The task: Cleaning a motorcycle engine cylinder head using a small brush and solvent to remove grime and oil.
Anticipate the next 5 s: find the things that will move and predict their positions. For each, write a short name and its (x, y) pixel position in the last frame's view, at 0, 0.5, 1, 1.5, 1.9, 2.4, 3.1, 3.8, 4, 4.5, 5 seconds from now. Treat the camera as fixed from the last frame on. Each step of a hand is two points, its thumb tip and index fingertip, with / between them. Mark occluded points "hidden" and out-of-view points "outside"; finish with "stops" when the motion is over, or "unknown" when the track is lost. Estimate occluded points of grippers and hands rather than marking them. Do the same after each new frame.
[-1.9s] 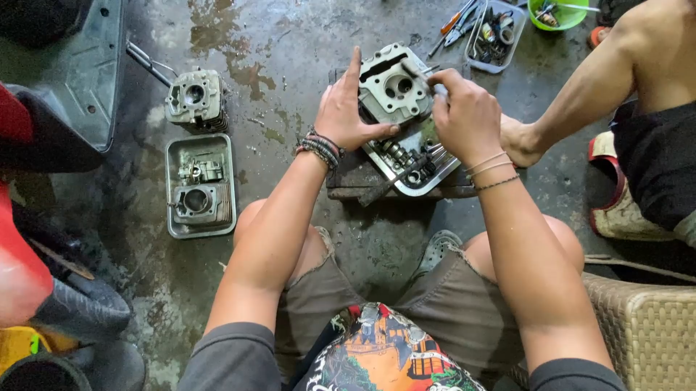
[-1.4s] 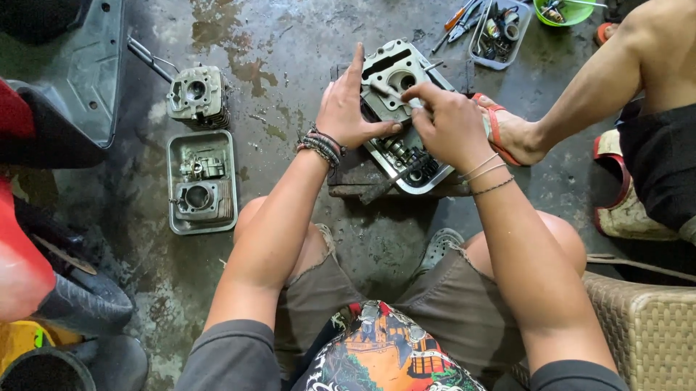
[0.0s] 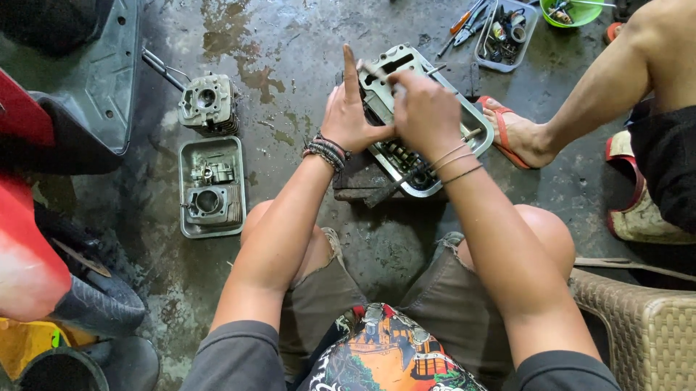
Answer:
small toothbrush-style cleaning brush: (386, 80) (374, 101) (432, 56) (428, 54) (436, 55) (443, 49) (439, 55) (418, 49) (430, 38) (434, 41) (433, 43)
left hand: (400, 123)/(344, 49) (385, 116)/(345, 51) (402, 131)/(349, 51) (409, 130)/(351, 49) (403, 130)/(353, 48) (406, 132)/(356, 50) (404, 138)/(358, 50) (403, 134)/(357, 52) stops
right hand: (405, 95)/(394, 83) (390, 108)/(381, 93) (445, 73)/(434, 56) (439, 68)/(431, 51) (457, 67)/(443, 58) (466, 59)/(448, 49) (460, 67)/(448, 59) (436, 58)/(424, 51) (447, 50)/(435, 41) (453, 54)/(440, 46) (451, 56)/(439, 46)

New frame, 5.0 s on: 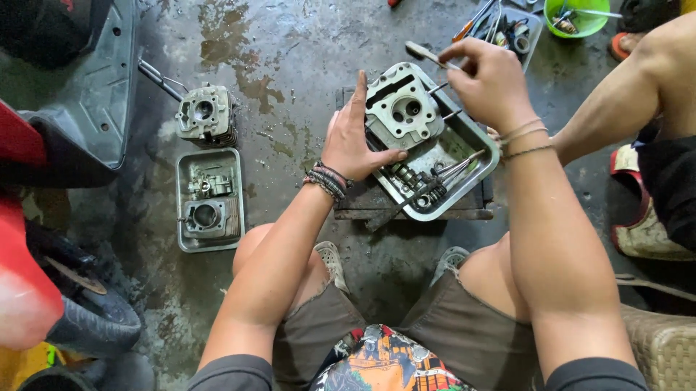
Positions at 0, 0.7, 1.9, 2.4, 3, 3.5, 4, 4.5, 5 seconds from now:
small toothbrush-style cleaning brush: (436, 59) (429, 85) (416, 70) (418, 66) (426, 58) (420, 64) (435, 54) (413, 67) (417, 71)
right hand: (456, 73)/(443, 61) (443, 92)/(430, 79) (424, 87)/(415, 72) (428, 82)/(417, 69) (438, 69)/(425, 59) (433, 75)/(422, 66) (454, 63)/(439, 56) (429, 78)/(419, 69) (428, 86)/(418, 73)

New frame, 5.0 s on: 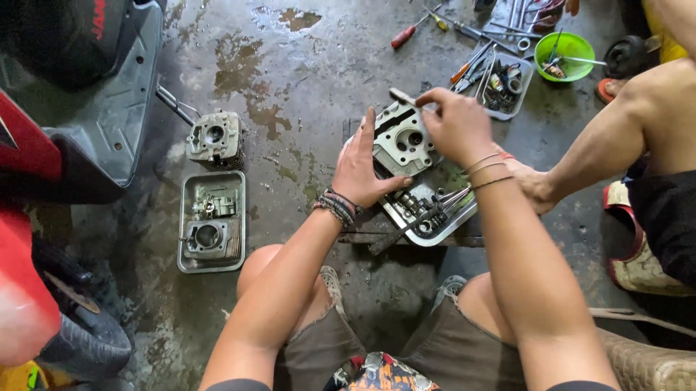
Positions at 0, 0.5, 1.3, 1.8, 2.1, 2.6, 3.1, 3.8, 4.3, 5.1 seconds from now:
small toothbrush-style cleaning brush: (418, 104) (424, 106) (429, 100) (389, 130) (434, 106) (388, 136) (380, 148) (387, 132) (430, 113) (399, 139)
left hand: (411, 179)/(369, 108) (411, 179)/(368, 107) (410, 179)/(354, 107) (410, 176)/(352, 106) (413, 178)/(354, 105) (407, 174)/(353, 109) (400, 167)/(351, 108) (404, 171)/(353, 109) (411, 177)/(356, 106) (414, 174)/(354, 105)
right hand: (428, 118)/(419, 107) (436, 118)/(425, 108) (443, 108)/(432, 100) (404, 147)/(397, 132) (442, 125)/(437, 109) (403, 151)/(394, 137) (392, 163)/(384, 148) (396, 149)/(390, 134) (434, 129)/(432, 112) (412, 155)/(402, 141)

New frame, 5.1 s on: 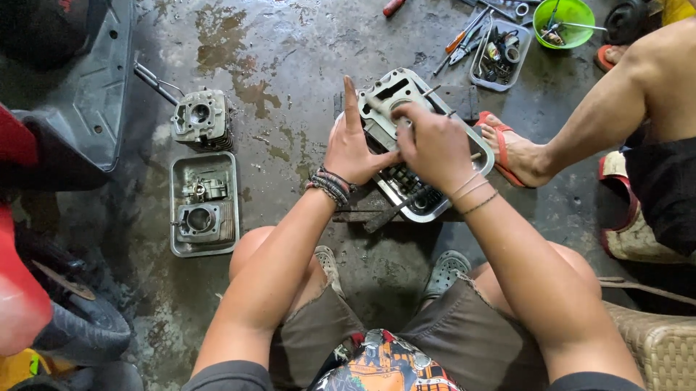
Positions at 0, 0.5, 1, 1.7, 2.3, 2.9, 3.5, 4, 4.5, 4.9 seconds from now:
small toothbrush-style cleaning brush: (391, 115) (412, 131) (411, 147) (408, 142) (400, 135) (391, 128) (398, 129) (406, 131) (433, 146) (446, 139)
right hand: (405, 131)/(395, 117) (429, 146)/(422, 132) (428, 161)/(420, 148) (428, 153)/(420, 144) (418, 147)/(411, 134) (407, 139)/(401, 127) (420, 140)/(412, 129) (427, 141)/(419, 131) (458, 157)/(453, 142) (469, 151)/(458, 137)

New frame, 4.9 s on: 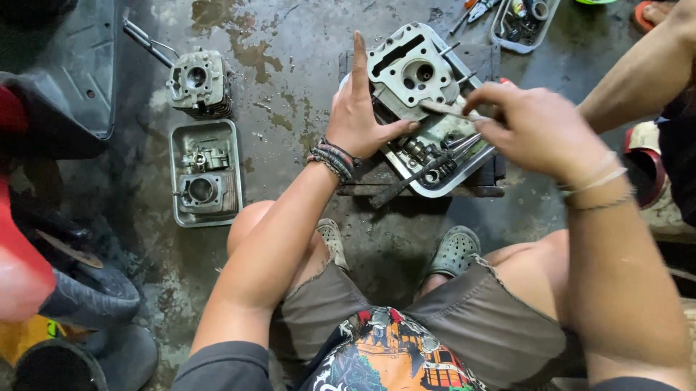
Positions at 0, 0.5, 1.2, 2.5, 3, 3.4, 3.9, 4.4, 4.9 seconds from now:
small toothbrush-style cleaning brush: (459, 112) (457, 110) (454, 110) (464, 97) (444, 117) (445, 92) (431, 96) (453, 73) (439, 82)
right hand: (485, 125)/(473, 109) (480, 121)/(472, 107) (479, 122)/(465, 110) (486, 111)/(473, 100) (466, 128)/(451, 120) (468, 107)/(458, 95) (449, 109)/(436, 98) (468, 86)/(460, 75) (453, 94)/(441, 83)

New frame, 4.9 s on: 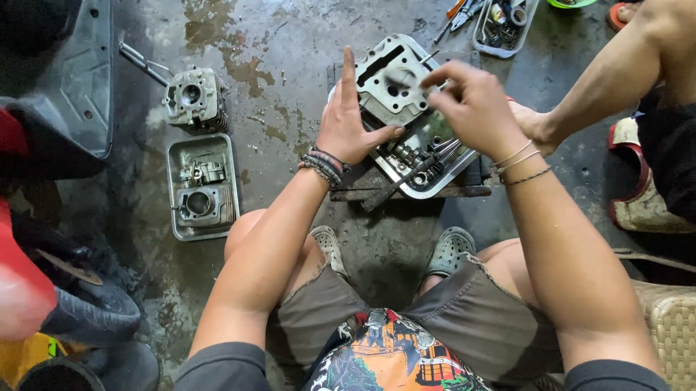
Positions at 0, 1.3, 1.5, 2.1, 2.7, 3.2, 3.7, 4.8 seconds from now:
small toothbrush-style cleaning brush: (421, 87) (424, 80) (423, 78) (430, 50) (436, 105) (431, 94) (435, 86) (428, 84)
right hand: (435, 98)/(423, 88) (438, 91)/(429, 81) (438, 90)/(429, 79) (444, 73)/(438, 43) (464, 106)/(450, 111) (456, 100)/(450, 101) (460, 91)/(456, 95) (443, 94)/(440, 87)

